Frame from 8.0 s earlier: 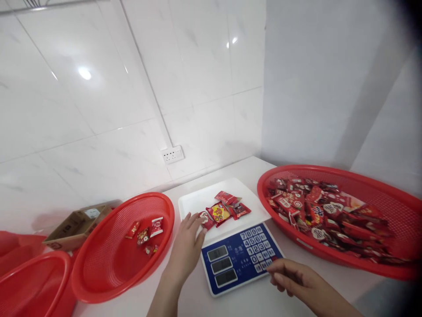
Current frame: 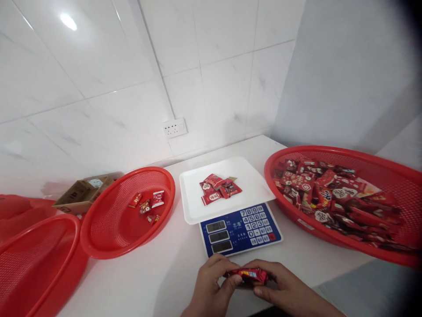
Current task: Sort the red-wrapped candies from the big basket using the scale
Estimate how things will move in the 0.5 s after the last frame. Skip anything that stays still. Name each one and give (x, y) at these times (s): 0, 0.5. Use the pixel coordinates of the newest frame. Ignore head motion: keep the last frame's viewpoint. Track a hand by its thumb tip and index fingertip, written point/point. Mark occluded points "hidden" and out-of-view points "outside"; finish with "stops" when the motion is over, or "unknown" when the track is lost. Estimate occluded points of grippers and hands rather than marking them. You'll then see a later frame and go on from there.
left hand: (241, 277)/(244, 273) (230, 270)/(237, 275)
right hand: (251, 288)/(242, 279) (250, 289)/(246, 288)

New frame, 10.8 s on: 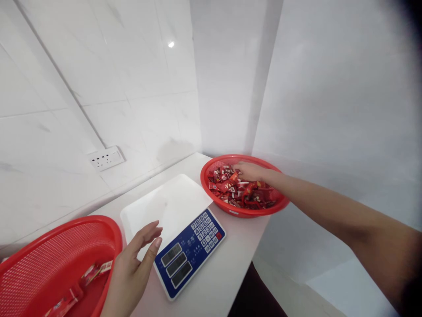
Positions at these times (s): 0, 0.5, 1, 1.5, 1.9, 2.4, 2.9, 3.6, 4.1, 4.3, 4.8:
red and white candy packet: hidden hidden (227, 174) (228, 155) (179, 195) (172, 215) (160, 222) (164, 224) (160, 223) stops
small orange-red candy: hidden hidden hidden hidden (192, 194) (181, 202) stops
left hand: (159, 239)/(156, 223) (161, 240)/(159, 225) (159, 239)/(158, 226) (161, 239)/(161, 226) (152, 236)/(154, 225) (143, 233)/(145, 225) (148, 232)/(147, 221) (150, 234)/(153, 227) (156, 235)/(151, 218) (155, 236)/(150, 216) (150, 233)/(144, 218)
right hand: (237, 177)/(234, 174) (222, 201)/(212, 193) (229, 178)/(225, 177) (224, 162)/(224, 161) (177, 190)/(178, 182) (176, 203)/(172, 197) (165, 231)/(155, 222) (157, 229)/(161, 226) (161, 224)/(161, 222) (162, 221)/(165, 220) (164, 218)/(163, 220)

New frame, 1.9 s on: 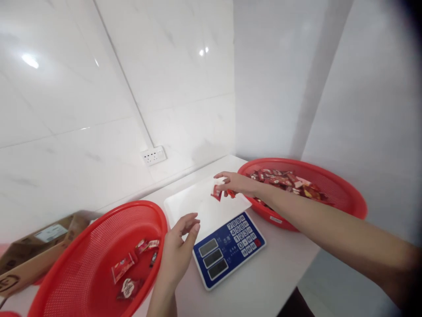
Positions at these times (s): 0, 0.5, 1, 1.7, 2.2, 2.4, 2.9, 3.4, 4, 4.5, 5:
red and white candy packet: (217, 192) (208, 211) (199, 214) (204, 216) (200, 215) (202, 214) (199, 214) (195, 215) (207, 225) (205, 221) (202, 217)
small orange-red candy: (231, 193) (218, 199) stops
left hand: (197, 223)/(196, 215) (188, 219)/(188, 213) (193, 219)/(190, 210) (195, 221)/(196, 216) (199, 223)/(193, 208) (198, 224)/(192, 206) (192, 221)/(186, 207) (192, 216)/(195, 208) (202, 224)/(202, 213) (195, 218)/(194, 219) (192, 216)/(191, 222)
right hand: (216, 187)/(216, 180) (214, 200)/(208, 194) (205, 222)/(196, 213) (202, 218)/(203, 217) (203, 214)/(202, 214) (204, 213)/(206, 213) (206, 210)/(204, 212) (206, 219)/(199, 212) (207, 211)/(209, 220) (203, 225)/(201, 222) (204, 210)/(202, 216)

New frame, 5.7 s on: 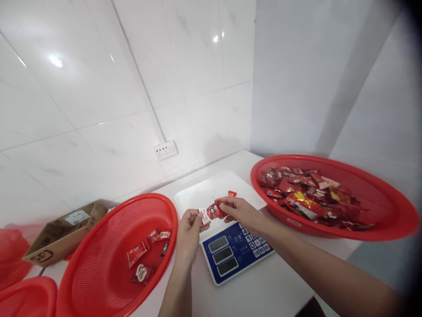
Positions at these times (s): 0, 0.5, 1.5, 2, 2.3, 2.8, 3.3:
red and yellow candy packet: hidden hidden hidden (270, 167) (221, 196) (212, 200) (214, 198)
left hand: (203, 211)/(202, 215) (206, 215)/(199, 207) (209, 216)/(202, 211) (208, 216)/(203, 211) (207, 218)/(205, 211) (218, 229)/(220, 217) (212, 226)/(211, 215)
right hand: (218, 205)/(215, 203) (275, 198)/(264, 182) (295, 193)/(288, 183) (257, 160)/(262, 164) (224, 164)/(225, 165) (219, 217)/(209, 205) (253, 194)/(244, 177)

